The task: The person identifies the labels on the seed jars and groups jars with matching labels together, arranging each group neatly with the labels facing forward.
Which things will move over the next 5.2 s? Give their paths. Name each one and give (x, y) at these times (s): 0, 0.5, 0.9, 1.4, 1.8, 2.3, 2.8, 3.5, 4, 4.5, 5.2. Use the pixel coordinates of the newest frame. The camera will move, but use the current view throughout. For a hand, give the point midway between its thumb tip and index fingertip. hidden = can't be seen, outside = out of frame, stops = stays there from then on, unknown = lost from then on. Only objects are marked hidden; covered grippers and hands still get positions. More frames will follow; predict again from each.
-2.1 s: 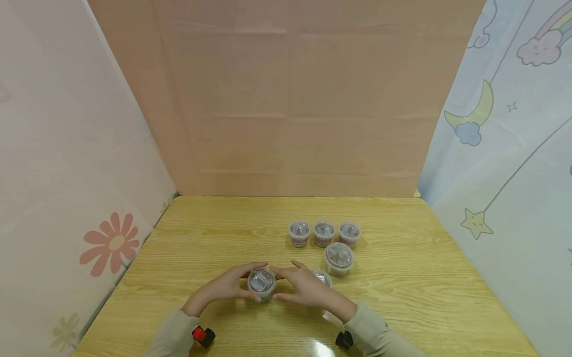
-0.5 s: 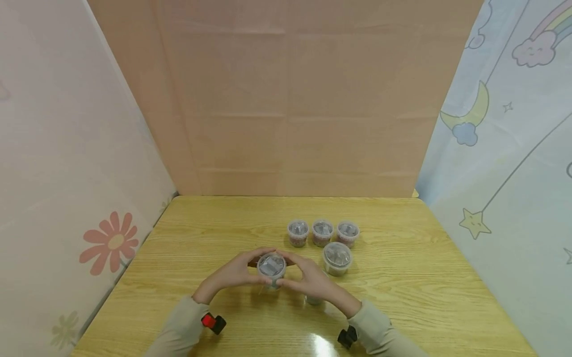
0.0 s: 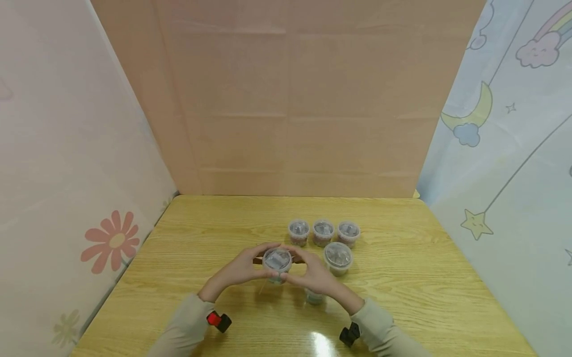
clear seed jar with green label: (277, 265) (283, 261) (284, 260) (287, 252) (288, 252) (291, 253) (293, 250) (298, 245) stops
left hand: (282, 263) (285, 259) (285, 258) (289, 252) (289, 251) (289, 250) (294, 248) (298, 243) stops
right hand: (285, 265) (291, 260) (293, 257) (296, 253) (297, 252) (300, 252) (303, 249) (307, 245) stops

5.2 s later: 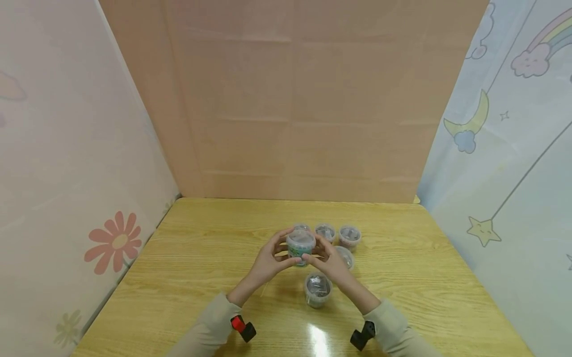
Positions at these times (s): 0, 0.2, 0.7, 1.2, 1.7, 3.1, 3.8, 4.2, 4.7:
clear seed jar with green label: (300, 247) (301, 248) (300, 250) (299, 246) (299, 248) (287, 248) (277, 251) (274, 252) (268, 256)
left hand: (301, 246) (300, 247) (299, 247) (297, 244) (294, 244) (283, 244) (273, 247) (269, 249) (263, 254)
right hand: (310, 247) (311, 247) (312, 248) (312, 246) (312, 248) (301, 246) (290, 249) (285, 252) (279, 256)

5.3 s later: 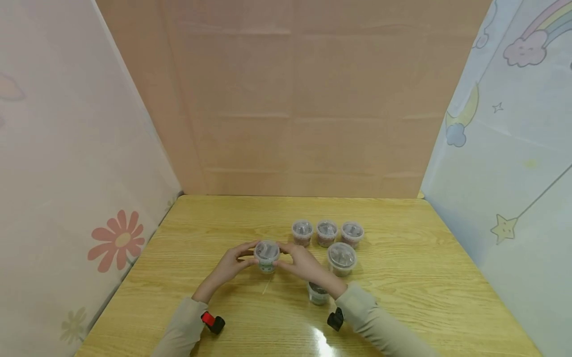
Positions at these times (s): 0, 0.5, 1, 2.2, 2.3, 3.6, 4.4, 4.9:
left hand: (262, 254) (259, 255) (257, 256) (258, 254) (258, 254) (271, 254) (281, 256) (285, 258)
right hand: (278, 256) (275, 257) (274, 258) (275, 257) (276, 257) (290, 256) (295, 256) (299, 259)

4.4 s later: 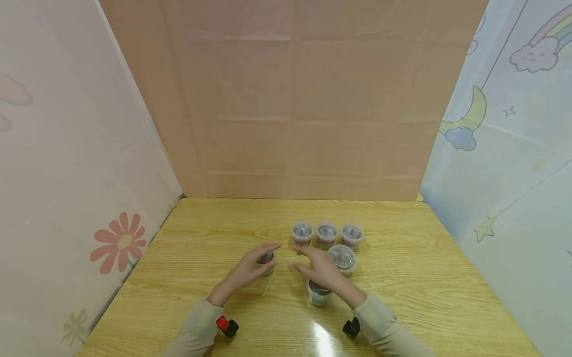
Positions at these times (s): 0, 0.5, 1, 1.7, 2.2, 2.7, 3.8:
left hand: (281, 258) (286, 260) (292, 263) (300, 268) (305, 273) (309, 279) (315, 284)
right hand: (296, 258) (300, 261) (303, 262) (308, 266) (311, 268) (312, 273) (318, 279)

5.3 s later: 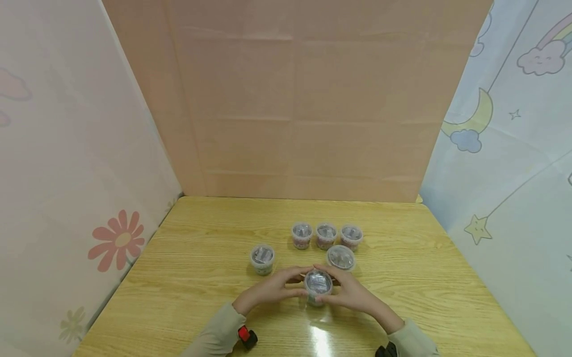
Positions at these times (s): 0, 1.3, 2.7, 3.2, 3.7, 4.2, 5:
clear seed jar with green label: (318, 288) (311, 267) (307, 261) (304, 261) (304, 259) (299, 256) (294, 253)
left hand: (315, 284) (310, 265) (306, 258) (304, 257) (301, 255) (295, 251) (291, 249)
right hand: (320, 285) (314, 263) (316, 260) (318, 259) (317, 257) (312, 254) (306, 250)

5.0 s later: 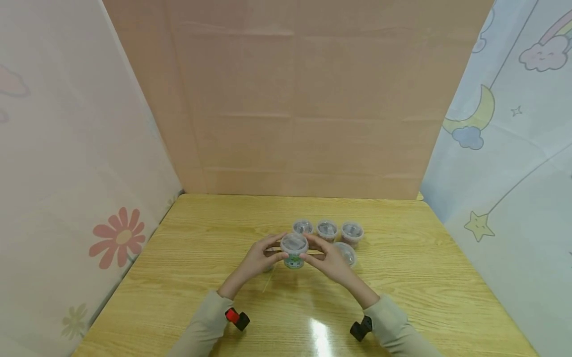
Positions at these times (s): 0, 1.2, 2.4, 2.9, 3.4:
right hand: (306, 247) (302, 249) (300, 255) stops

